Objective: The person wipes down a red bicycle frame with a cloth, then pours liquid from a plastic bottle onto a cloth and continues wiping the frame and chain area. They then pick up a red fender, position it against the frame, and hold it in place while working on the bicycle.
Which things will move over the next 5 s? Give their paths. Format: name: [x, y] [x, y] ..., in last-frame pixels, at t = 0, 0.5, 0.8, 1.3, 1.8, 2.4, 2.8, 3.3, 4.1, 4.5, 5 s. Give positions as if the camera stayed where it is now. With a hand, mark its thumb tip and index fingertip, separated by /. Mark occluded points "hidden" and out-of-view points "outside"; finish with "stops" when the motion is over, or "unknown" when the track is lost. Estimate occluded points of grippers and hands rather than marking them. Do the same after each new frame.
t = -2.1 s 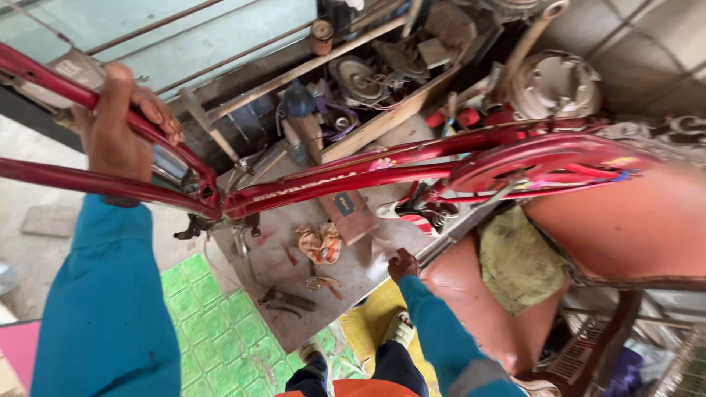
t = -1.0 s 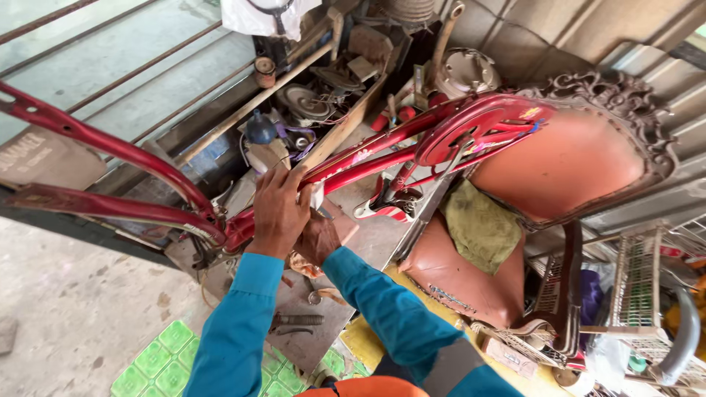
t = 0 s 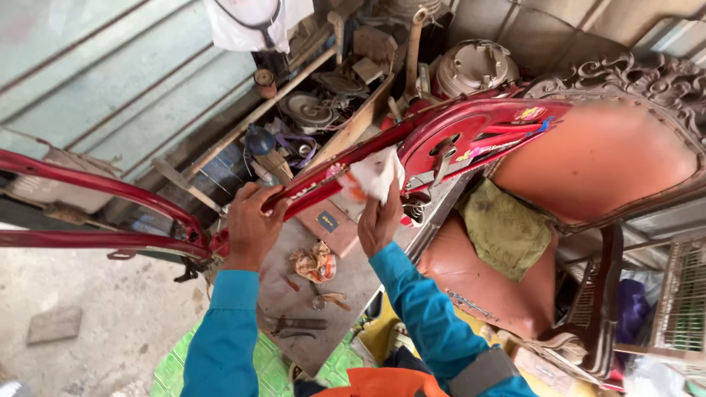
white cloth with orange stripe: [373, 176] [299, 202] [369, 163] [289, 206] [321, 185] [437, 142] [488, 125] [462, 136] [454, 172] [480, 163] [498, 124]
left hand: [288, 202]/[280, 188] [256, 179]/[273, 173] [227, 182]/[253, 163] [251, 182]/[266, 177] [286, 194]/[276, 185] [284, 196]/[274, 187] [284, 199]/[275, 188] [283, 200]/[274, 189] [281, 201]/[273, 191] [277, 200]/[268, 189] [273, 200]/[264, 189]
right hand: [379, 188]/[393, 162] [302, 227]/[297, 197] [352, 179]/[366, 157] [295, 230]/[292, 205] [329, 213]/[325, 184] [408, 172]/[440, 125] [454, 143]/[493, 118] [428, 168]/[463, 130] [435, 193]/[454, 166] [471, 178]/[495, 155] [480, 141]/[509, 118]

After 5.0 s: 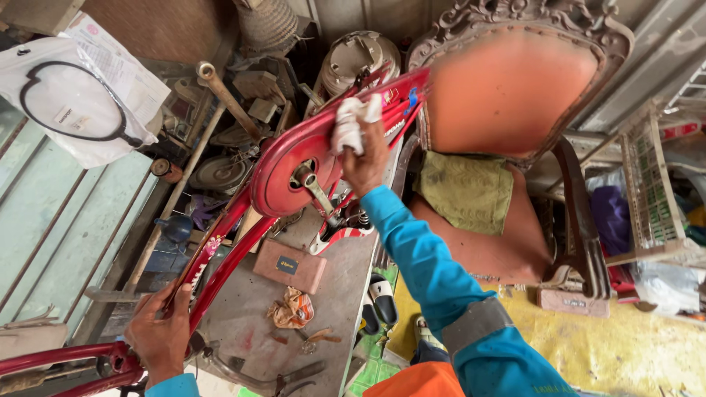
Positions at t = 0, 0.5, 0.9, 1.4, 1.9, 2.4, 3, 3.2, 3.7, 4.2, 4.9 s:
white cloth with orange stripe: [354, 121] [420, 133] [412, 102] [345, 126] [288, 211] [325, 143] [310, 189] [298, 161] [296, 231] [294, 223] [310, 288]
left hand: [186, 289]/[174, 282] [183, 292]/[171, 288] [180, 292]/[168, 290] [184, 288]/[171, 283] [189, 281]/[175, 278] [190, 279]/[180, 275] [193, 278]/[182, 275] [193, 278]/[181, 275] [193, 279]/[182, 277] [192, 280]/[184, 278] outside
right hand: [351, 142]/[357, 114] [418, 150]/[433, 127] [409, 118]/[417, 96] [340, 149]/[336, 119] [298, 235]/[265, 215] [325, 161]/[321, 132] [316, 212]/[298, 183] [305, 190]/[286, 155] [307, 252]/[281, 225] [311, 247]/[279, 220] [313, 339]/[311, 331]

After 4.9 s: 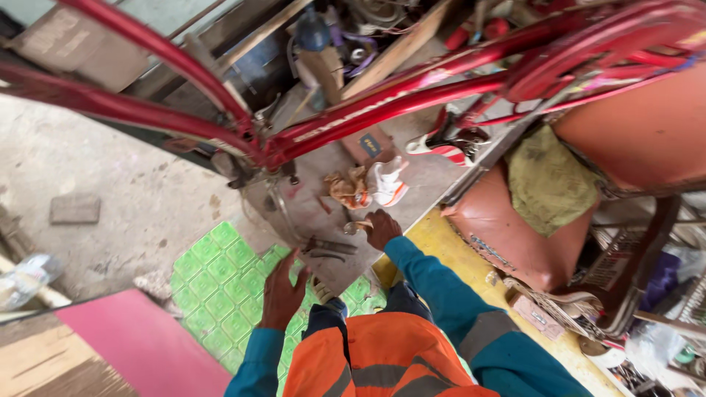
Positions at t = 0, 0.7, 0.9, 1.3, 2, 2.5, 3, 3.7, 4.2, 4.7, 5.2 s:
small piece of sandpaper: hidden hidden hidden [388, 191] [488, 142] [544, 100] [641, 40] [637, 41] [639, 30] [649, 24] [685, 18]
left hand: [308, 267]/[297, 248] [274, 292]/[272, 276] [300, 250]/[295, 225] [384, 210]/[386, 186] [494, 139]/[486, 146] [539, 94]/[520, 103] [563, 53]/[560, 16] [556, 53]/[550, 20] [547, 56]/[540, 27] [546, 56]/[536, 28] [551, 56]/[546, 26]
right hand: [361, 225]/[362, 217] [314, 206]/[316, 199] [325, 212]/[329, 209] [390, 196]/[388, 187] [487, 147]/[486, 138] [532, 123]/[562, 107] [623, 56]/[647, 46] [610, 56]/[644, 36] [611, 54]/[643, 35] [615, 48]/[656, 19] [645, 45]/[697, 16]

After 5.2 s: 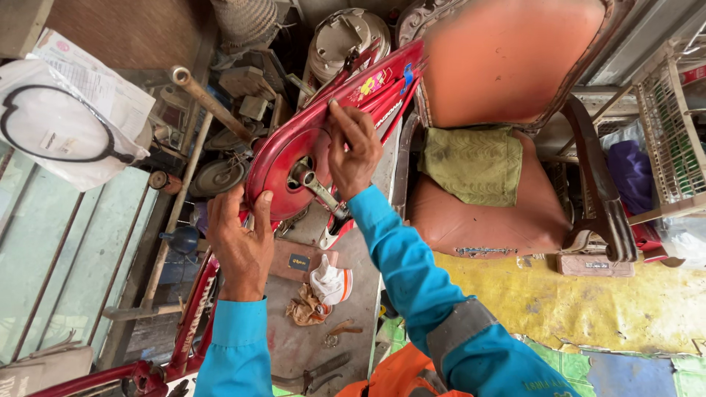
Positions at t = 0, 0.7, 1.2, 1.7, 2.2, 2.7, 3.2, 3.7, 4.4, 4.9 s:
small piece of sandpaper: [332, 103] [266, 169] [255, 173] [261, 165] [276, 150] [258, 198] [270, 170] [281, 179] [319, 133] hidden
left hand: [268, 193]/[248, 182] [269, 193]/[248, 183] [271, 192]/[249, 180] [271, 193]/[250, 179] [278, 204]/[249, 180] [274, 202]/[250, 179] [279, 208]/[248, 180] [268, 216]/[247, 181] [272, 198]/[255, 196] [254, 226]/[237, 211]
right hand: [335, 125]/[330, 102] [283, 185]/[264, 167] [281, 188]/[256, 168] [291, 190]/[258, 164] [298, 172]/[274, 152] [274, 209]/[249, 197] [288, 181]/[266, 171] [301, 195]/[278, 181] [328, 152]/[322, 133] [353, 242]/[350, 233]

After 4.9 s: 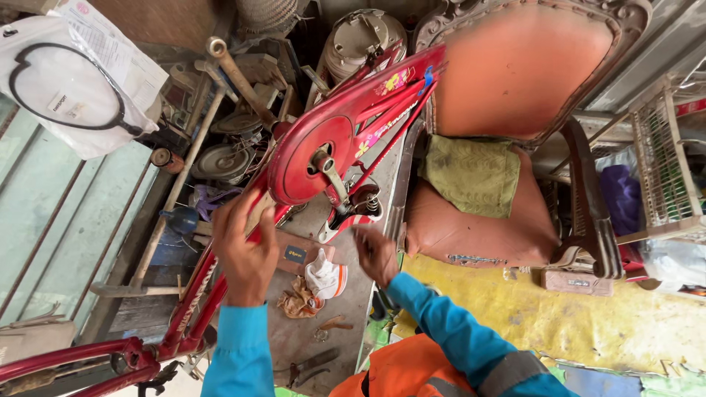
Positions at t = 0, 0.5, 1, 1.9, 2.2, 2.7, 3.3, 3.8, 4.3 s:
white cloth with orange stripe: [325, 276] [325, 276] [325, 276] [318, 278] [304, 280] stops
left hand: [269, 208]/[254, 191] [197, 301]/[169, 295] [190, 310]/[185, 300] [193, 307]/[179, 296] [193, 306]/[178, 294] [187, 283]/[183, 289] [174, 258]/[188, 288] [191, 257]/[199, 281] [188, 264]/[203, 280]
right hand: [356, 238]/[354, 227] [312, 294]/[314, 290] [317, 297]/[305, 265] [310, 259]/[312, 258] [301, 284]/[295, 262] [302, 285]/[298, 280] [217, 248]/[197, 237] [130, 190]/[108, 168] outside

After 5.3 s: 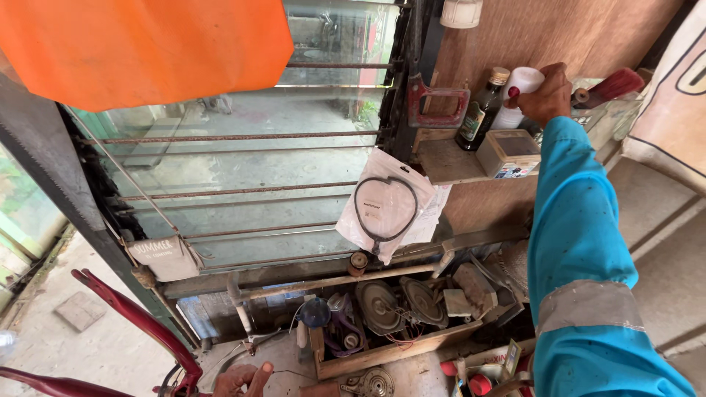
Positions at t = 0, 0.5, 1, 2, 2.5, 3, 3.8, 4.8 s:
white spray can: [509, 112] [542, 69] [495, 326] outside outside outside outside outside
white spray can cap with red dot: [524, 84] [567, 23] [510, 193] outside outside outside outside outside
left hand: [268, 364]/[255, 388] [272, 365]/[258, 391] [274, 382]/[269, 378] outside outside outside outside outside
right hand: [501, 98]/[542, 70] [544, 36]/[594, 1] [632, 359]/[692, 260] outside outside outside outside outside

